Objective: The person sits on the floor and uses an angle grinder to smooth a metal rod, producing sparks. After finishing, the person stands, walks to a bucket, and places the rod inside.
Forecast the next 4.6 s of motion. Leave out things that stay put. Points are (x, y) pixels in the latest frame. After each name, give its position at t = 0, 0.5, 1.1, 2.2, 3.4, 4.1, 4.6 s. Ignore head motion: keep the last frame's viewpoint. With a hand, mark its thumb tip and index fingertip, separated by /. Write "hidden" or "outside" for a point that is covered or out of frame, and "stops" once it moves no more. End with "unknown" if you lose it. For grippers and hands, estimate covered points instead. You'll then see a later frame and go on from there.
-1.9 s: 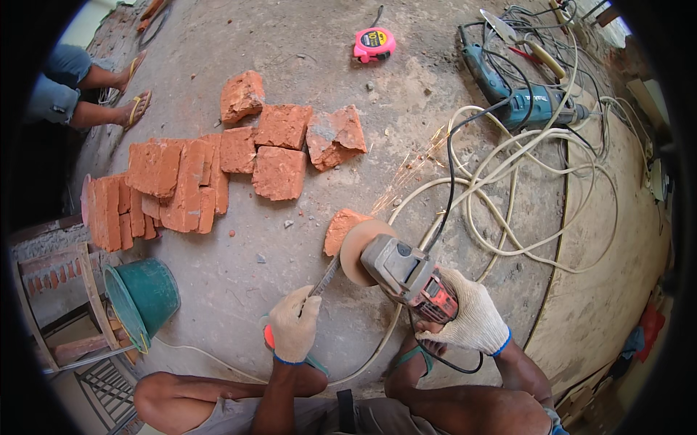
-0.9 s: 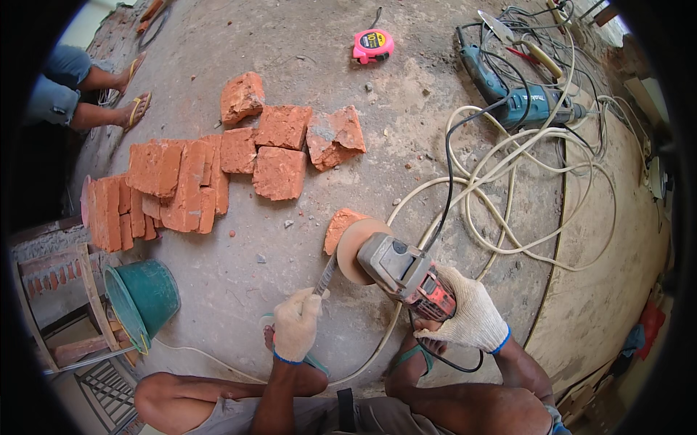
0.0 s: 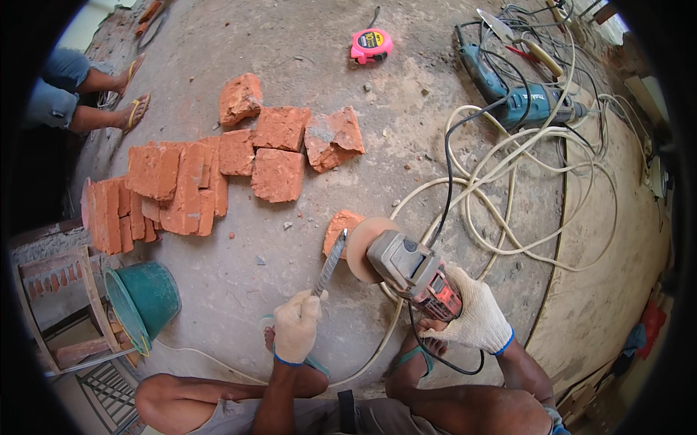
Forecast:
red and gray angle grinder: (412, 271) (402, 276) (406, 268) (409, 277) (430, 299) (427, 279) (410, 281)
left hand: (310, 297)/(320, 296) (312, 295)/(317, 290) (310, 297)/(313, 292) (319, 294)/(316, 281) stops
right hand: (422, 329)/(434, 270) (416, 333)/(428, 273) (416, 327)/(429, 267) (418, 337)/(431, 271) (418, 369)/(415, 326) (410, 345)/(430, 292) (416, 337)/(436, 273)

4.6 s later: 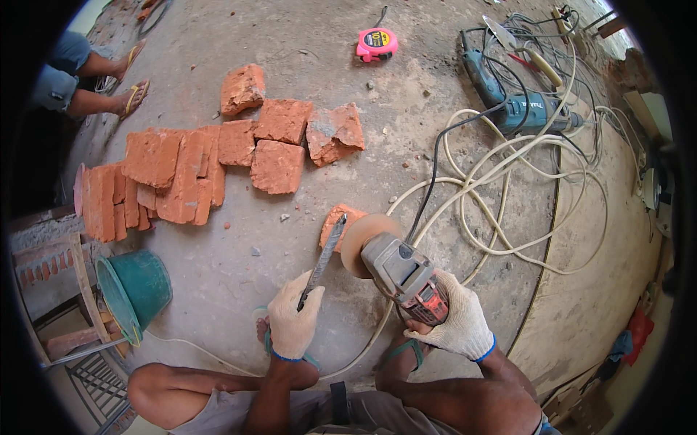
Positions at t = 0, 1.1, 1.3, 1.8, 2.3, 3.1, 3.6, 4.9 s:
red and gray angle grinder: (404, 276) (404, 273) (409, 274) (404, 283) (406, 280) (399, 301) (398, 298) (399, 293)
ribbed metal rod: (323, 260) (323, 274) (323, 264) (319, 277) (321, 269) (313, 276) stops
right hand: (409, 331)/(430, 269) (408, 329)/(426, 268) (411, 329)/(430, 267) (410, 338)/(429, 275) (412, 336)/(429, 275) (410, 348)/(420, 290) (408, 346)/(417, 287) (409, 343)/(419, 282)

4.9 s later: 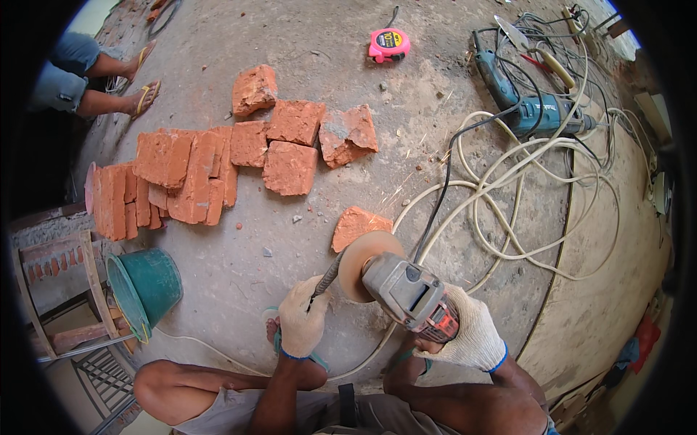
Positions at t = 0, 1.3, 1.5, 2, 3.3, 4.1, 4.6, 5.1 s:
red and gray angle grinder: (411, 297) (411, 293) (412, 292) (411, 291) (422, 282) (411, 294) stops
right hand: (418, 348)/(431, 287) (417, 346)/(433, 284) (415, 344)/(433, 283) (417, 343)/(434, 283) (422, 339)/(442, 277) (418, 347)/(434, 286) (416, 346)/(430, 287) (415, 344)/(428, 288)

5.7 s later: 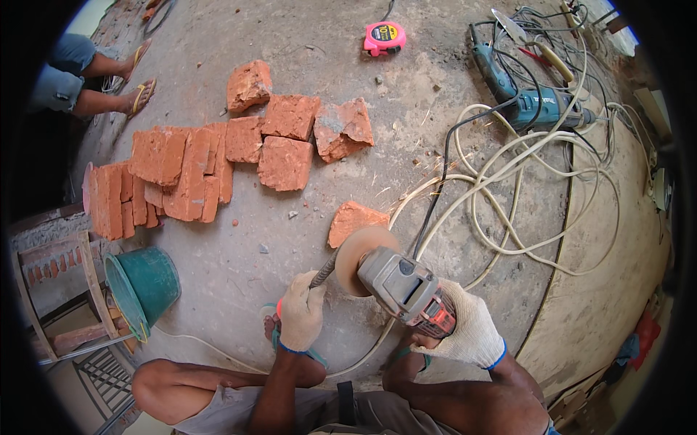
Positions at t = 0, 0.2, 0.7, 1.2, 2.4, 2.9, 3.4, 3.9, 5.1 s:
red and gray angle grinder: (406, 290) (408, 286) (406, 291) (462, 277) (478, 278) (439, 286) (422, 294) stops
ribbed metal rod: (323, 273) (325, 274) (323, 274) (320, 271) (306, 273) (326, 252) (332, 258) (331, 275) (330, 272)
left hand: (321, 285)/(319, 275) (322, 285)/(320, 276) (321, 285)/(318, 276) (315, 286)/(314, 276) (309, 282)/(305, 268) (317, 285)/(309, 269) (322, 291)/(315, 274) (326, 294)/(322, 279) (327, 292)/(322, 278)
right hand: (415, 343)/(428, 283) (416, 338)/(430, 280) (415, 343)/(428, 285) (438, 348)/(452, 291) (449, 350)/(455, 301) (430, 351)/(460, 283) (427, 348)/(448, 285) (425, 351)/(448, 285) (424, 353)/(447, 287)

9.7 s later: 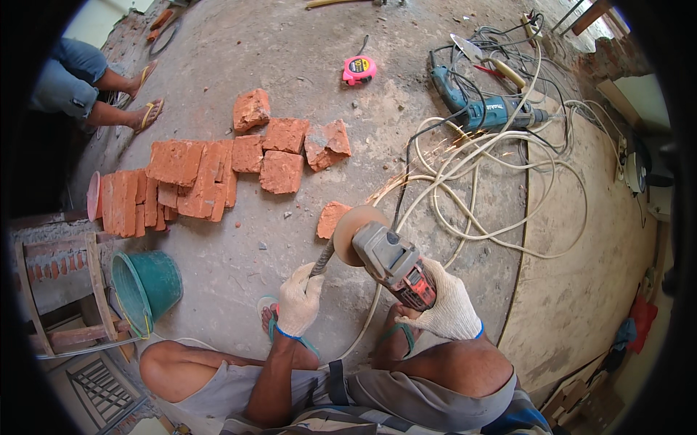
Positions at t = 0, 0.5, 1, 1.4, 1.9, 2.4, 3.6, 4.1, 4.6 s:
red and gray angle grinder: (393, 264) (392, 267) (392, 265) (398, 262) (399, 264) (397, 264) (448, 254) (429, 256) (416, 260)
ribbed metal rod: (322, 258) (324, 248) (322, 258) (323, 252) (322, 250) (321, 256) (310, 268) (323, 241) (339, 245)
right hand: (399, 316)/(414, 258) (400, 317)/(413, 261) (399, 314)/(414, 258) (399, 314)/(417, 256) (402, 318)/(419, 258) (400, 315)/(417, 258) (427, 316)/(435, 276) (415, 320)/(424, 271) (407, 322)/(417, 266)

